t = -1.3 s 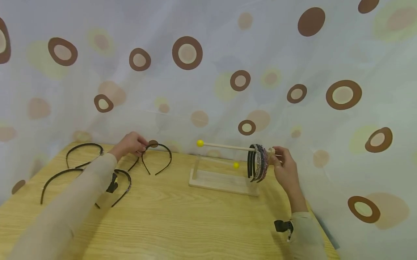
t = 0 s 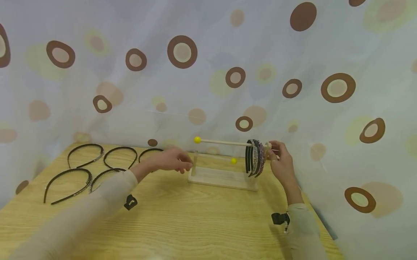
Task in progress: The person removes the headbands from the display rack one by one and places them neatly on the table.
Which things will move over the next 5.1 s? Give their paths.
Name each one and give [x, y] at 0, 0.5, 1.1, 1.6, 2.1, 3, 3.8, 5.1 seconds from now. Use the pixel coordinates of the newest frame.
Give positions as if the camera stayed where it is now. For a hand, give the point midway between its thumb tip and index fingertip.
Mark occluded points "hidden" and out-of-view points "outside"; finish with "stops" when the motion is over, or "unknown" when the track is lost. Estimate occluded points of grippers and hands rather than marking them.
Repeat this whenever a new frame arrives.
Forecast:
black headband with silver teeth: [251, 157] [251, 157] [252, 156] [252, 155] [249, 150] [245, 131] [207, 128] [150, 185]
left hand: [198, 163] [240, 157] [256, 150] [259, 150] [257, 148] [244, 130] [199, 127] [149, 167]

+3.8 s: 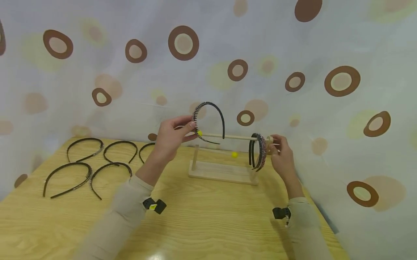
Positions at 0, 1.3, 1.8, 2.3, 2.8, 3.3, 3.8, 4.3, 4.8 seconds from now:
black headband with silver teeth: [209, 122] [150, 180] [150, 184] stops
dark toothed headband: [256, 152] [256, 152] [256, 152] [256, 152] [256, 152] [256, 152] [258, 148] [257, 149] [250, 144]
left hand: [201, 121] [149, 162] [148, 160] [177, 158] [231, 154] [257, 146] [265, 147] [266, 150] [259, 145]

